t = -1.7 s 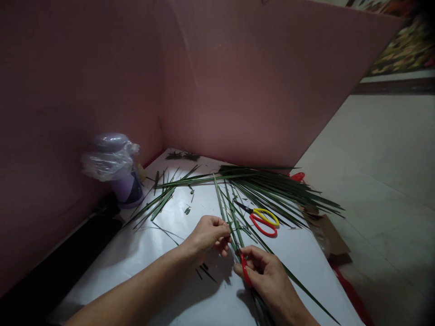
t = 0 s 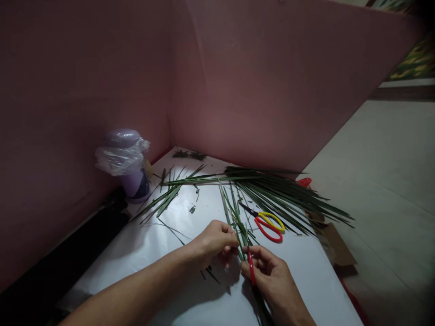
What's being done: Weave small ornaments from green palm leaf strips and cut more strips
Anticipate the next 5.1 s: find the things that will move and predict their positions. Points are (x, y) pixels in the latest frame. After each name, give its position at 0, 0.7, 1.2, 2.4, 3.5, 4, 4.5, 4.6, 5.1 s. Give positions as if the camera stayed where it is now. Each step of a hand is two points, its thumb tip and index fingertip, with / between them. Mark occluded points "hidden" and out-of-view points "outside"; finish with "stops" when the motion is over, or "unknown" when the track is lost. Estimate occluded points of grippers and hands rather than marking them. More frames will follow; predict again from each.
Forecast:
small red-handled scissors: (251, 266) (256, 272) (256, 277) hidden (257, 278) (254, 275) (252, 271) stops
left hand: (238, 245)/(237, 247) (240, 231)/(237, 234) (238, 230)/(234, 235) (238, 231)/(233, 233) (239, 232)/(235, 234) (238, 232)/(235, 234) (237, 232)/(236, 235) (238, 233)/(237, 236) (240, 236)/(238, 239)
right hand: (241, 263)/(242, 253) (245, 274)/(244, 267) (245, 276)/(248, 272) unknown

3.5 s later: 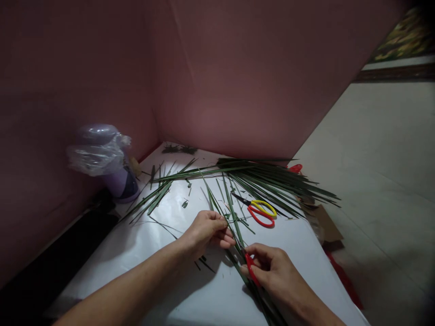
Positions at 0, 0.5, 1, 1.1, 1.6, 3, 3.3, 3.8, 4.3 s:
small red-handled scissors: (249, 264) (247, 262) (245, 259) (245, 259) (244, 257) (240, 252) (240, 251) (240, 250) (238, 247)
left hand: (231, 223)/(227, 225) (230, 223)/(227, 225) (229, 223)/(228, 226) (230, 224)/(229, 226) (232, 227)/(230, 229) (234, 232)/(230, 235) (233, 233)/(230, 236) stops
right hand: (244, 267)/(243, 262) (243, 266)/(241, 260) (240, 261)/(238, 255) (239, 261)/(238, 255) (238, 260)/(236, 254) (232, 251)/(233, 250) (232, 251)/(234, 249) (232, 250)/(232, 246) (231, 246)/(230, 244)

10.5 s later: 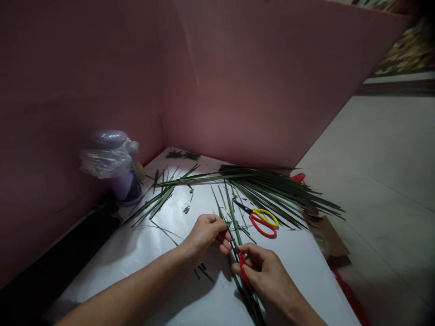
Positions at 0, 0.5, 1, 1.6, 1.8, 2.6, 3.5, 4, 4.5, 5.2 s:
small red-handled scissors: (242, 265) hidden hidden (239, 259) (240, 258) (241, 260) (250, 250) (245, 225) stops
green palm leaf strip: (231, 238) (231, 239) (231, 238) (230, 235) (230, 236) (230, 236) (231, 237) (231, 240) (229, 243) (233, 248)
left hand: (228, 226)/(227, 229) (228, 225)/(227, 229) (228, 226)/(227, 229) (228, 226)/(227, 230) (228, 227)/(227, 230) (228, 227)/(228, 231) (225, 226)/(225, 227) (225, 224)/(225, 226) (228, 222)/(226, 227) (224, 216)/(224, 221)

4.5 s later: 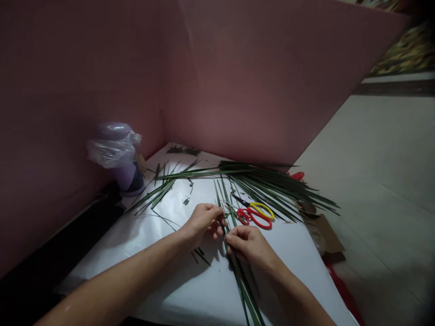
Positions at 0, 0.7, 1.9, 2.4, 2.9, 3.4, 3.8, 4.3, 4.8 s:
green palm leaf strip: (226, 230) (229, 235) (229, 235) (226, 221) (227, 224) (227, 206) (222, 204) (221, 188) (217, 203)
left hand: (225, 212)/(223, 216) (221, 207)/(221, 210) (222, 209)/(222, 212) (225, 204)/(224, 212) (221, 207)/(230, 206) (219, 199)/(217, 203) (215, 199)/(214, 201) (214, 202)/(214, 204) (219, 207)/(220, 211)
right hand: (223, 235)/(228, 244) (240, 257)/(239, 265) (238, 262)/(238, 264) (224, 220)/(226, 225) (257, 215)/(251, 220) (233, 206)/(229, 202) (230, 203)/(231, 211) (226, 182)/(227, 181) (216, 201)/(214, 207)

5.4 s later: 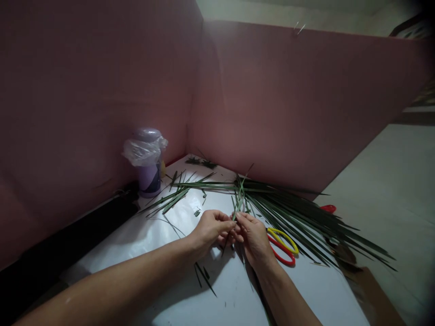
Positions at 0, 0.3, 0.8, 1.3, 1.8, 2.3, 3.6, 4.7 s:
left hand: (238, 224)/(232, 224) (237, 226)/(237, 227) (238, 224)/(240, 226) (240, 229)/(241, 224) (241, 229)/(242, 225) (238, 220)/(234, 225) (233, 221)/(229, 225) (237, 225)/(235, 227)
right hand: (236, 212)/(235, 217) (238, 211)/(236, 216) (240, 210)/(237, 216) (240, 210)/(240, 216) (240, 211)/(240, 217) (235, 212)/(233, 214) (228, 215)/(231, 219) (248, 214)/(246, 220)

